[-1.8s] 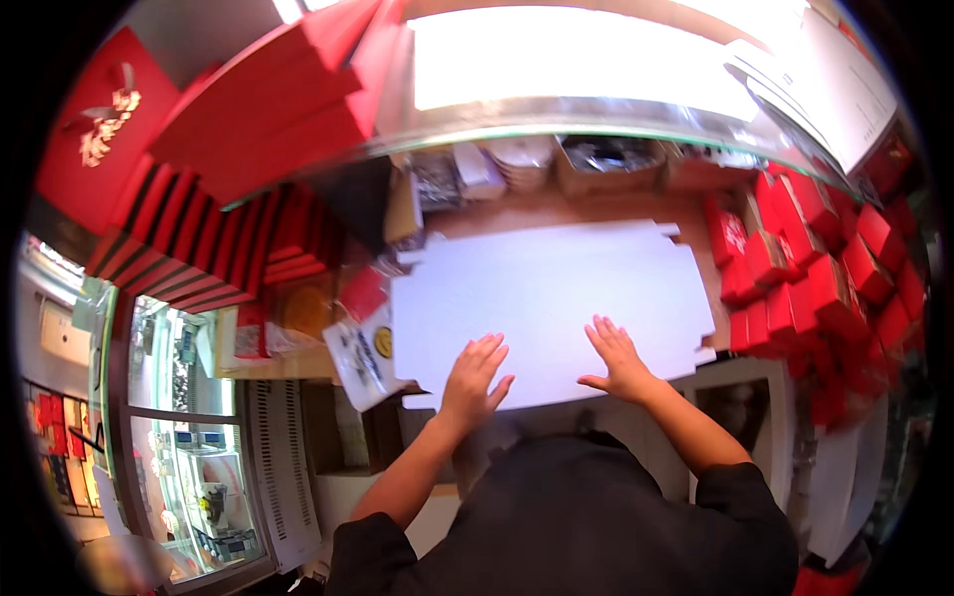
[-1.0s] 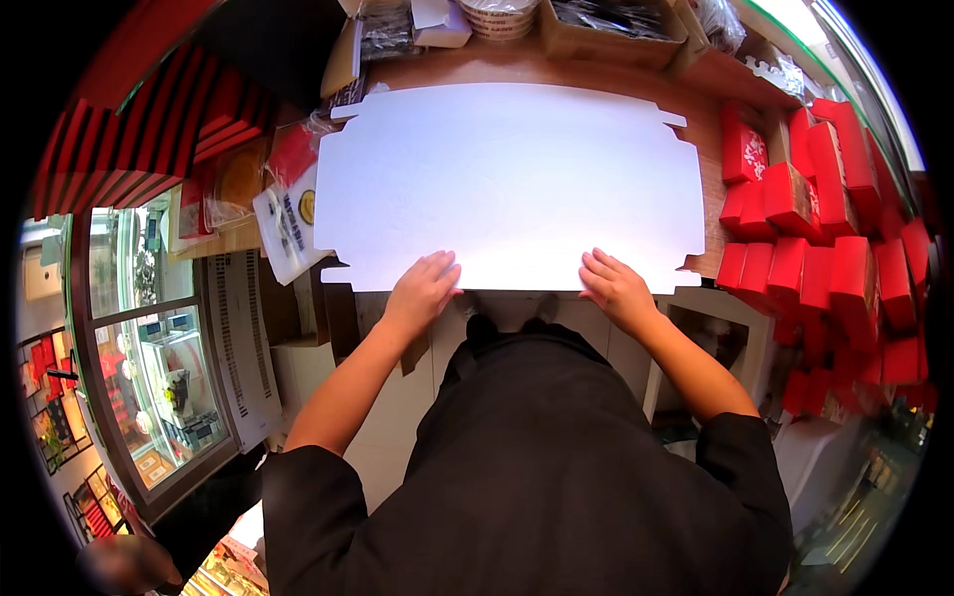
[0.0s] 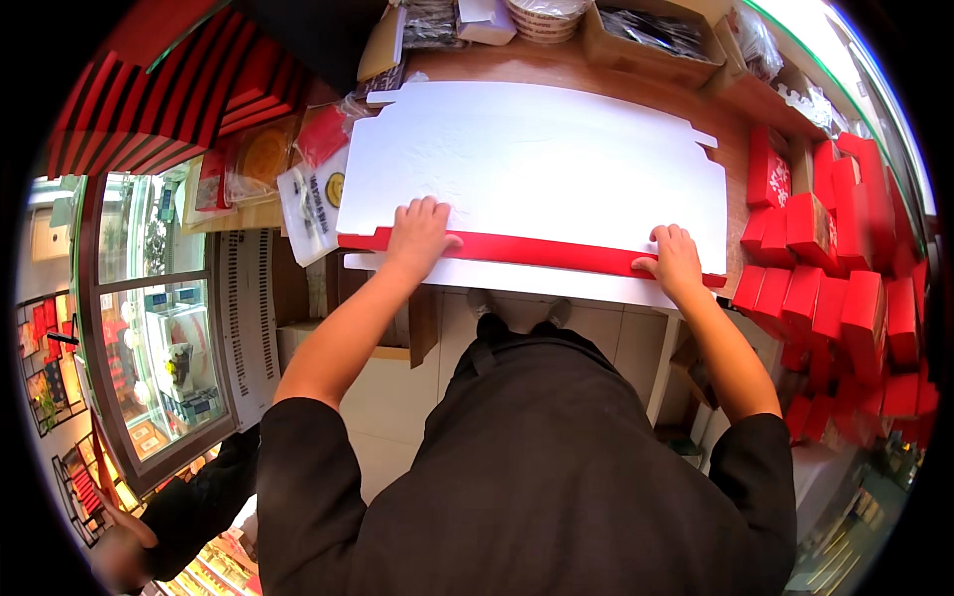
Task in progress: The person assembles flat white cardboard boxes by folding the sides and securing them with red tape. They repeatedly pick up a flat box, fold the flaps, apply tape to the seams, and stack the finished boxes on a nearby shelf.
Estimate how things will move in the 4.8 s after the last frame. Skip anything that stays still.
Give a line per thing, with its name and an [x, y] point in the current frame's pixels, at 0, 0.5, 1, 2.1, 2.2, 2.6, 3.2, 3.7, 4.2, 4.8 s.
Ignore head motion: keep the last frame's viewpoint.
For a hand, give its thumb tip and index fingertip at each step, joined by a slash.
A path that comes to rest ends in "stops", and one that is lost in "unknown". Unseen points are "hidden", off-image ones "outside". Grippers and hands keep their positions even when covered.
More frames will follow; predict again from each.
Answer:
white and red cardboard box blank: [540, 176] [539, 173] [533, 173] [509, 176] [508, 176] [511, 174] [535, 167] [571, 171] [592, 168] [574, 171]
left hand: [457, 229]/[446, 219] [530, 255]/[516, 259] [421, 242]/[412, 247] [413, 257]/[416, 248] [417, 257]/[419, 248] [435, 242]/[429, 240] [486, 244]/[478, 241] [542, 249]/[531, 246] [585, 254]/[576, 252] [612, 258]/[596, 254]
right hand: [636, 263]/[653, 244] [538, 261]/[554, 271] [662, 257]/[669, 270] [477, 264]/[474, 249] [475, 262]/[470, 250] [499, 258]/[495, 248] [573, 262]/[568, 255] [631, 267]/[628, 262] [674, 274]/[674, 270] [633, 259]/[638, 258]

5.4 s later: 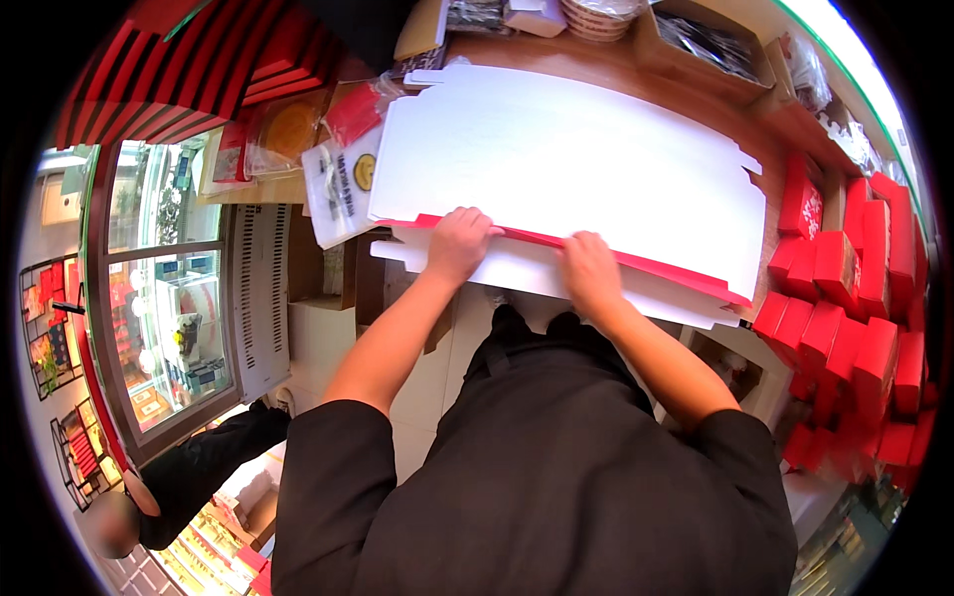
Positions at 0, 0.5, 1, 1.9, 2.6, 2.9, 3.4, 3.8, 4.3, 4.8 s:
white and red cardboard box blank: [569, 168] [558, 166] [572, 167] [609, 173] [615, 173] [613, 172] [611, 170] [613, 171] [619, 173] [609, 173]
left hand: [500, 232]/[485, 231] [465, 217]/[449, 212] [515, 230]/[506, 223] unknown
right hand: [562, 254]/[570, 248] [528, 234]/[539, 238] [544, 241]/[555, 240] [655, 271]/[670, 273] [673, 287]/[689, 281] [676, 284]/[691, 282] [676, 275]/[691, 270] [655, 274]/[669, 272] [654, 274]/[665, 272] [678, 284]/[699, 282]

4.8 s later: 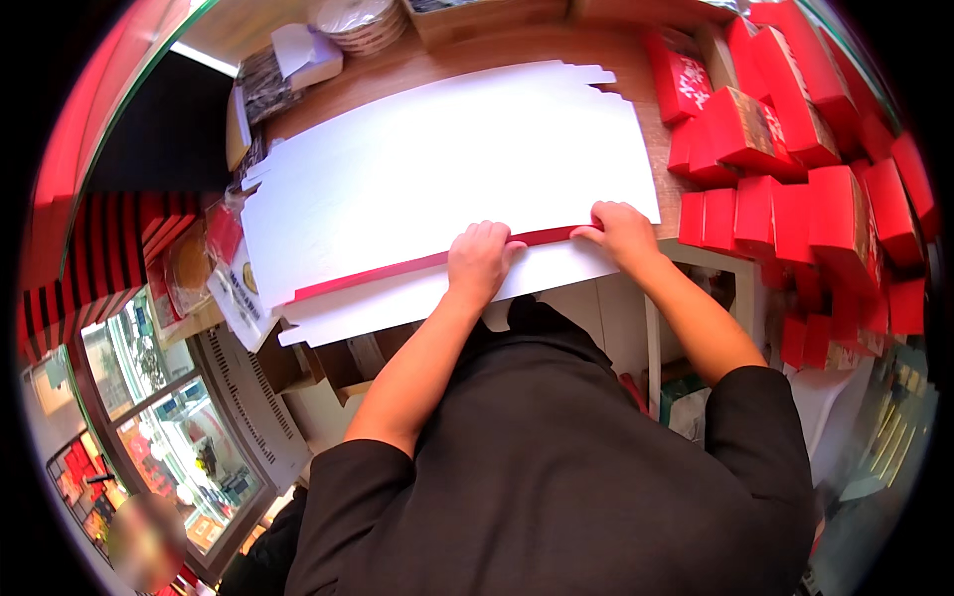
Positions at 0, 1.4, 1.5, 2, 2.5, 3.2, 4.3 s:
white and red cardboard box blank: [447, 167] [415, 183] [416, 182] [422, 180] [412, 179] [436, 178] [423, 177]
left hand: [520, 247]/[506, 239] [365, 281]/[347, 280] [365, 279]/[348, 276] [369, 265]/[337, 231] [371, 263]/[337, 230] unknown

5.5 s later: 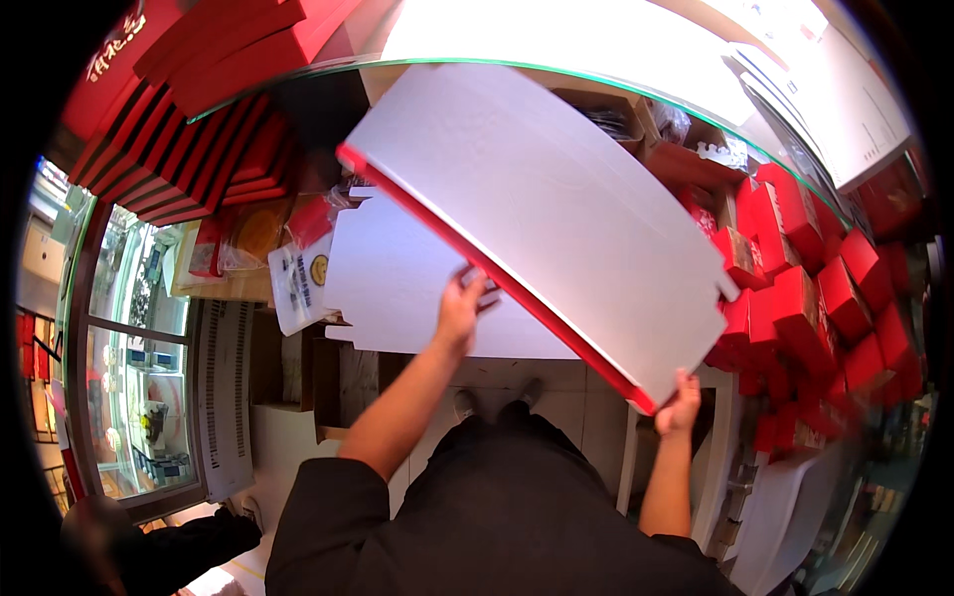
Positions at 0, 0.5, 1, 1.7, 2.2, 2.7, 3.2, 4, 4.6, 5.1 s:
white and red cardboard box blank: [537, 221] [482, 238] [464, 245] [466, 230] [458, 239] [458, 239] [456, 240] [457, 233] [457, 223] [458, 207]
left hand: [479, 273]/[476, 261] [479, 384]/[485, 360] [435, 379]/[439, 364] [422, 357]/[427, 346] [415, 368]/[419, 348] [426, 359]/[429, 350] [444, 351]/[440, 344] [453, 328]/[444, 332] [434, 328]/[425, 339] [470, 339]/[465, 324]
right hand: [679, 371]/[679, 366] [485, 389]/[473, 390] [505, 372]/[504, 365] [498, 331]/[506, 326] [499, 337]/[507, 333] [477, 357]/[477, 340] [470, 355]/[469, 346] [463, 325]/[478, 329] [494, 323]/[507, 334] [518, 254]/[530, 246]

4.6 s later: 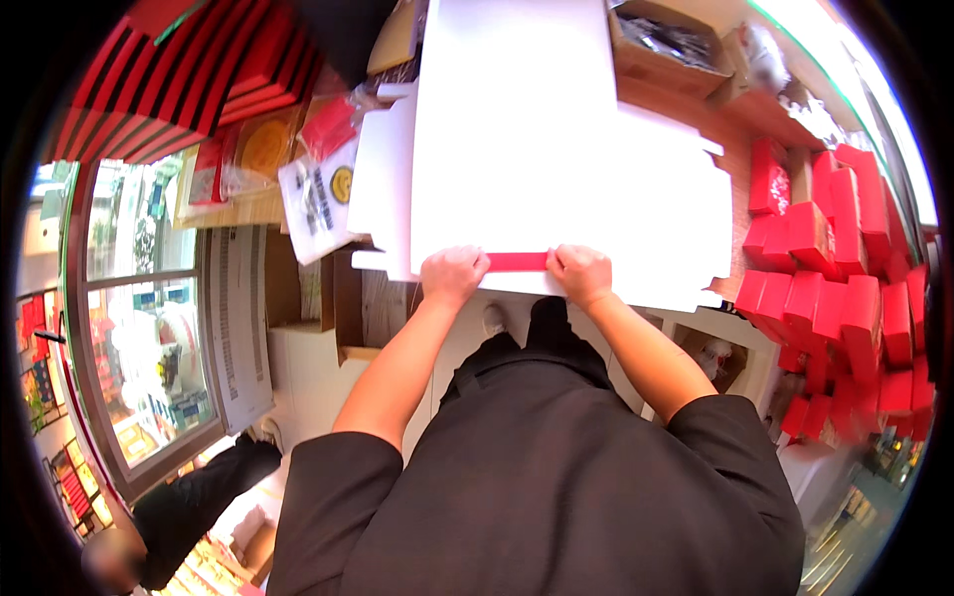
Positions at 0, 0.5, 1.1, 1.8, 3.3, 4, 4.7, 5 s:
white and red cardboard box blank: [514, 131] [519, 113] [605, 133] [579, 160] [575, 159] [596, 167] [596, 165] [586, 162]
left hand: [480, 252]/[469, 264] [524, 269]/[521, 253] [471, 262]/[486, 250] [474, 233]/[480, 212] [530, 235]/[526, 227] [526, 224]/[522, 220] [553, 227]/[526, 211] [555, 229]/[526, 214]
right hand: [551, 250]/[564, 265] [586, 175]/[599, 167] [691, 201]/[678, 190] [566, 246]/[554, 250] [585, 246]/[579, 242] [648, 264]/[651, 263] [670, 249]/[688, 240] [593, 236]/[606, 247]

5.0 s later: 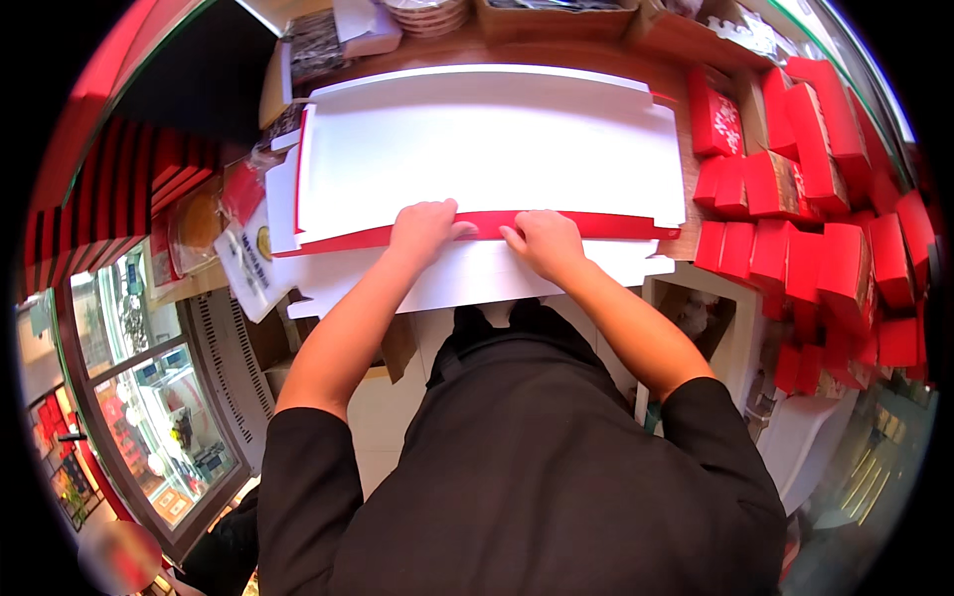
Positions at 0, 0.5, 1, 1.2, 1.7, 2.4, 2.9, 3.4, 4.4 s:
white and red cardboard box blank: [489, 152] [471, 151] [459, 147] [461, 144] [438, 152] [453, 149] [488, 154] [492, 144] [452, 149]
left hand: [472, 231]/[441, 222] [384, 243]/[356, 228] [418, 226]/[407, 234] [418, 223]/[408, 231] [340, 239]/[319, 222] [352, 229]/[347, 243] [432, 232]/[418, 245] [381, 243]/[381, 220] [374, 250]/[376, 241]
right hand: [512, 229]/[532, 235] [511, 222]/[536, 233] [514, 217]/[538, 230] [485, 217]/[504, 230] [484, 214]/[501, 228] [534, 209]/[548, 225] [582, 215]/[590, 230] [637, 205]/[643, 218] [426, 238]/[420, 229]

